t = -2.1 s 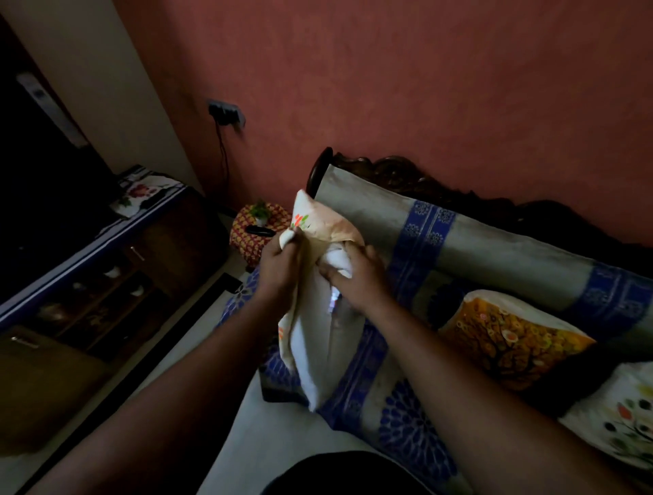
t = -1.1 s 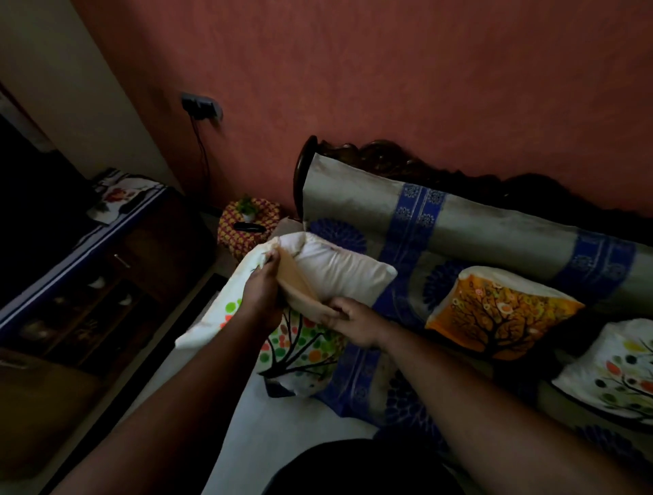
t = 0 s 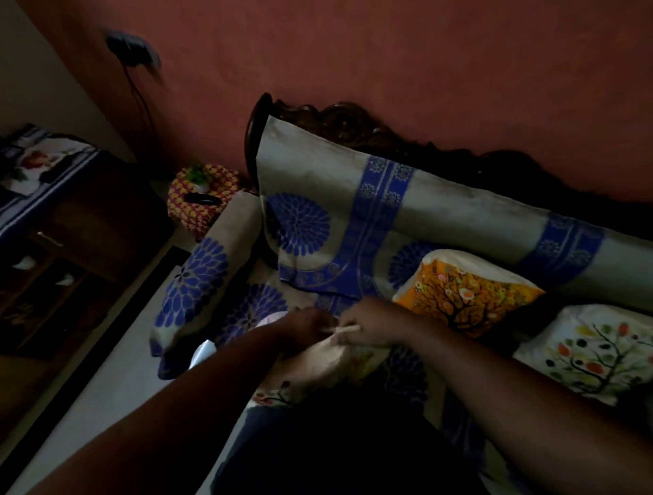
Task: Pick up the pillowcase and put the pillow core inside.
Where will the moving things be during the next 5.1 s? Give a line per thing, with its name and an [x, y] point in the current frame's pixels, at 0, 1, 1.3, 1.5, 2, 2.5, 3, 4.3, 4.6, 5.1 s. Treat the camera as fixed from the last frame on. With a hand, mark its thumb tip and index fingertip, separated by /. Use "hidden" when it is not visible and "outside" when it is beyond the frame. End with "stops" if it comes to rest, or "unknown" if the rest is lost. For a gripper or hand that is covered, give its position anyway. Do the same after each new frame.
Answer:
white pillowcase with dotted tree print: [318, 367] [328, 378] [326, 373] [304, 359] [302, 358] [313, 339] [321, 368] [307, 299] [303, 269] [305, 240]
white pillow core: [273, 319] [335, 335] [322, 332] [312, 330] [289, 324] [300, 308] hidden [286, 259] [300, 232] [308, 205]
left hand: [336, 332]/[333, 333] [287, 374]/[288, 370] [302, 353]/[290, 372] [274, 338]/[252, 353] [261, 335]/[253, 344] [271, 315]/[266, 317] [273, 339]/[258, 349] [252, 278]/[267, 275] [244, 238]/[243, 234] [259, 202]/[261, 201]
right hand: [331, 336]/[350, 336] [293, 380]/[303, 383] [291, 335]/[300, 341] [316, 325]/[345, 340] [326, 322]/[346, 339] [344, 313]/[367, 319] [342, 322]/[349, 335] [377, 317]/[376, 315] [375, 276]/[374, 273] [371, 250]/[372, 248]

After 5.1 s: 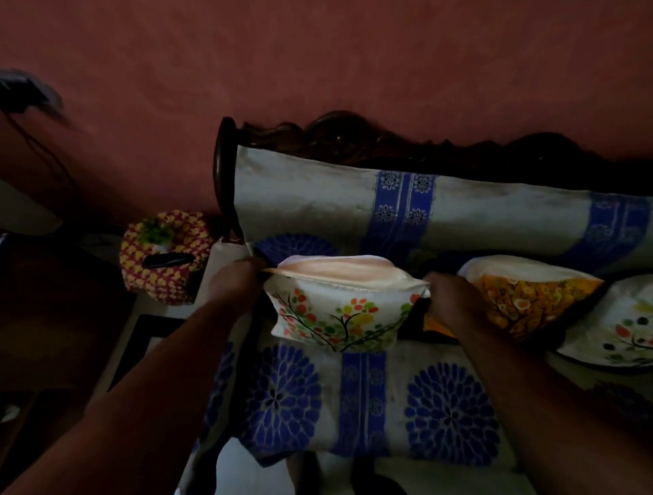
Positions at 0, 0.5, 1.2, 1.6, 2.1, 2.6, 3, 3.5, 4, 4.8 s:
white pillowcase with dotted tree print: [342, 306] [343, 297] [336, 359] [327, 358] [349, 408] [358, 412] [356, 406] [356, 411] [355, 394] [361, 411]
white pillow core: [332, 258] [338, 262] [326, 382] [327, 393] [346, 435] [358, 435] [348, 427] [353, 408] hidden hidden
left hand: [268, 272]/[268, 268] [305, 264]/[295, 259] [321, 363]/[320, 345] [315, 359]/[314, 356] [321, 429]/[313, 419] [335, 420]/[318, 418] [304, 448]/[306, 440] [320, 423]/[311, 433] [322, 383]/[313, 393] [303, 407]/[299, 410]
right hand: [426, 295]/[425, 293] [391, 275]/[396, 289] [332, 378]/[336, 360] [353, 392]/[355, 373] [362, 416]/[376, 414] [385, 418]/[392, 414] [382, 437]/[394, 442] [378, 404]/[392, 408] [372, 376]/[389, 387] [393, 389]/[407, 408]

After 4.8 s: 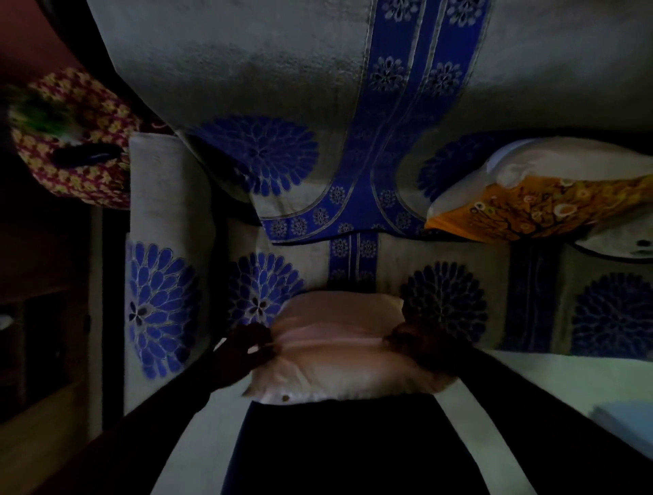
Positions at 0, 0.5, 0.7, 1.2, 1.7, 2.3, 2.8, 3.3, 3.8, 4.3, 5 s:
white pillowcase with dotted tree print: [342, 349] [343, 338] [344, 341] [351, 341] [340, 249] [312, 173] [309, 181] [312, 177] [311, 204] [319, 225] [312, 232]
left hand: [278, 345]/[274, 345] [285, 321]/[282, 323] [295, 335]/[285, 327] [282, 362]/[278, 338] [236, 251]/[241, 247] [209, 114]/[204, 117] [221, 127]/[221, 127] [293, 187]/[234, 163] [283, 194]/[237, 170] [309, 233]/[299, 206] [308, 220]/[292, 190]
right hand: [380, 335]/[395, 341] [384, 319]/[394, 331] [383, 332]/[397, 328] [440, 372]/[440, 345] [443, 244]/[443, 251] [406, 130]/[403, 134] [389, 137]/[406, 128] [331, 200]/[384, 170] [340, 208]/[380, 184] [313, 241]/[329, 214] [319, 215]/[337, 188]

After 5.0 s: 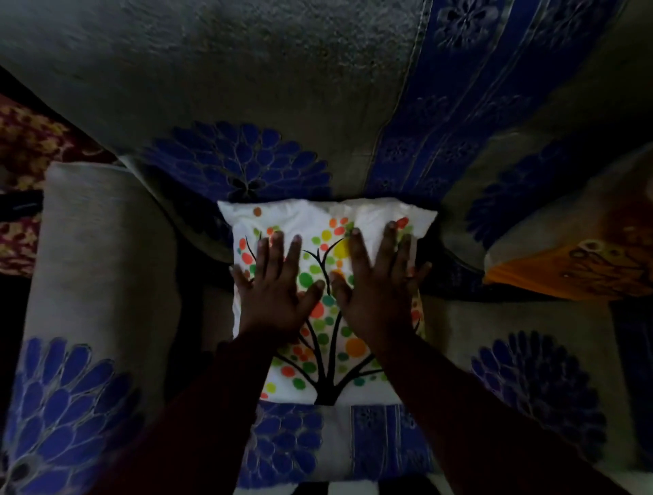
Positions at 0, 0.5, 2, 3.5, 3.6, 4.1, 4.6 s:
white pillowcase with dotted tree print: [326, 299] [331, 296] [330, 295] [329, 221] stops
left hand: [319, 282]/[295, 237] [334, 267]/[305, 224] [327, 273]/[303, 234] [157, 122]/[165, 129] [191, 132]/[185, 133] [170, 126]/[158, 120] [151, 127]/[142, 129]
right hand: [337, 273]/[361, 232] [343, 263]/[374, 226] [335, 274]/[361, 239] [478, 133]/[480, 141] [479, 125]/[492, 126] [483, 133]/[484, 95] [483, 132]/[484, 135]

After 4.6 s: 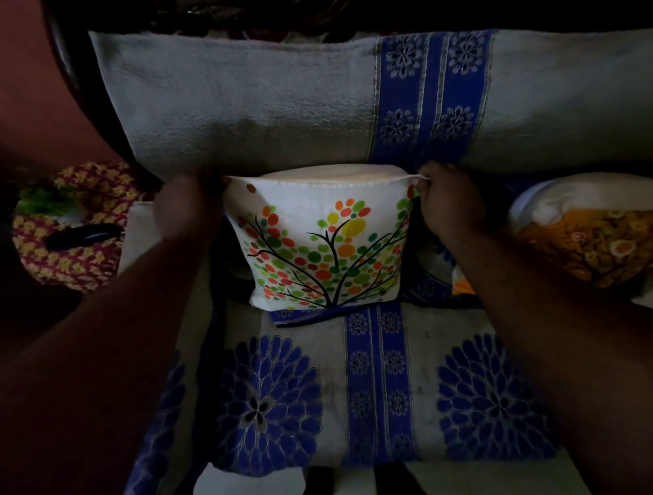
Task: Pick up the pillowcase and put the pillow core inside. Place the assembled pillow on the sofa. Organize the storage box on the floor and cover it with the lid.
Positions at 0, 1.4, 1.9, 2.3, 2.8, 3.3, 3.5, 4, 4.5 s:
white pillowcase with dotted tree print: [324, 239] [352, 236] [352, 236] [352, 236] [352, 236] [352, 236] hidden hidden hidden
orange tree-print pillow: [582, 237] [603, 241] [603, 245] [608, 244] outside outside outside hidden hidden
right hand: [421, 179]/[424, 181] outside outside outside outside unknown

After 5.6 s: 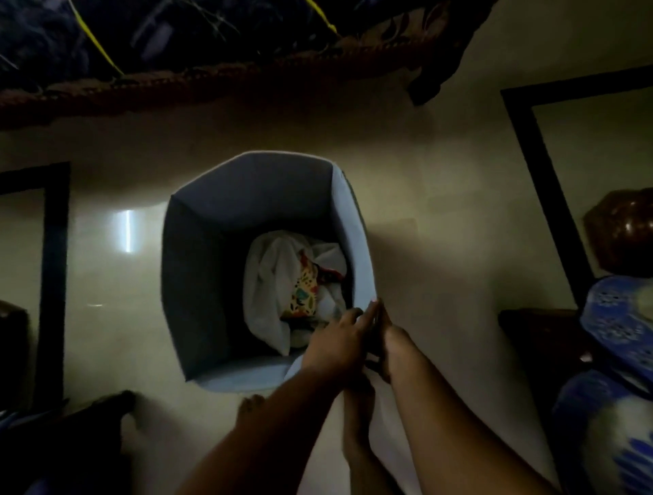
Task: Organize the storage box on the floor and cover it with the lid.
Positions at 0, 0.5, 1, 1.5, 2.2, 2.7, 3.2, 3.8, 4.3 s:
grey-blue fabric storage box with flap lid: [267, 270] [262, 274] [274, 275] [260, 275] [269, 279] [280, 276] [291, 286] [111, 213] outside
left hand: [369, 344]/[375, 297] [335, 383]/[335, 315] [265, 285]/[291, 281] [94, 295]/[136, 291] [165, 312]/[175, 313] [205, 290]/[172, 286] [213, 217]/[206, 207] outside outside
right hand: [374, 312]/[361, 321] [397, 288]/[371, 293] [373, 323]/[380, 316] [306, 381]/[292, 338] [210, 311]/[229, 298] [297, 359]/[308, 358] [319, 333]/[336, 348] [128, 181]/[163, 166] outside

